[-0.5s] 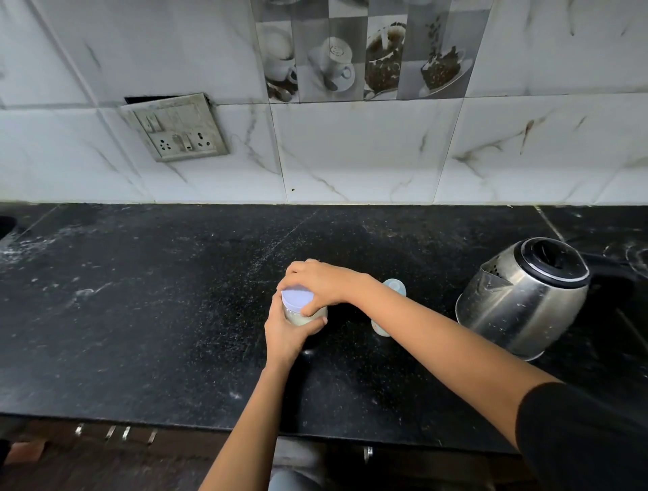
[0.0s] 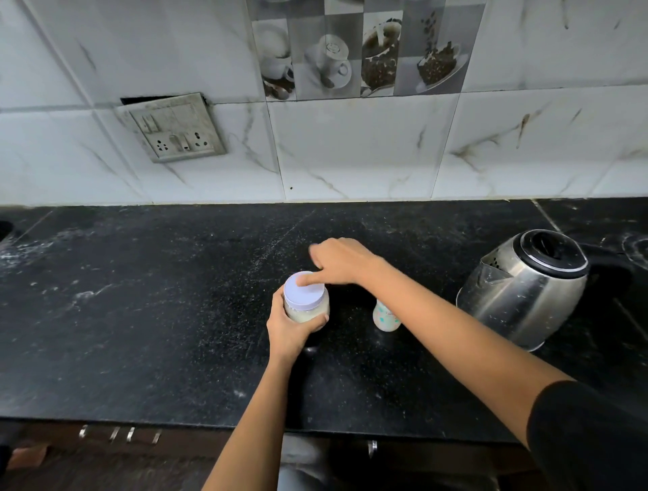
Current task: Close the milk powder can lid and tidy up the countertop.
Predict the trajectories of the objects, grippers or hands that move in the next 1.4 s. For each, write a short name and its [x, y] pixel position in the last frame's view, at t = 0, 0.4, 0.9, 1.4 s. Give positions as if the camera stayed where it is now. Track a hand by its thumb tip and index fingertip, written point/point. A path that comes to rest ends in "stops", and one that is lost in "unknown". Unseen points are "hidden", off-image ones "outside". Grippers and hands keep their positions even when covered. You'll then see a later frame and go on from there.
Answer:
right hand: [298, 281]/[320, 267] [293, 305]/[300, 274] [282, 302]/[307, 266] [383, 329]/[419, 293]

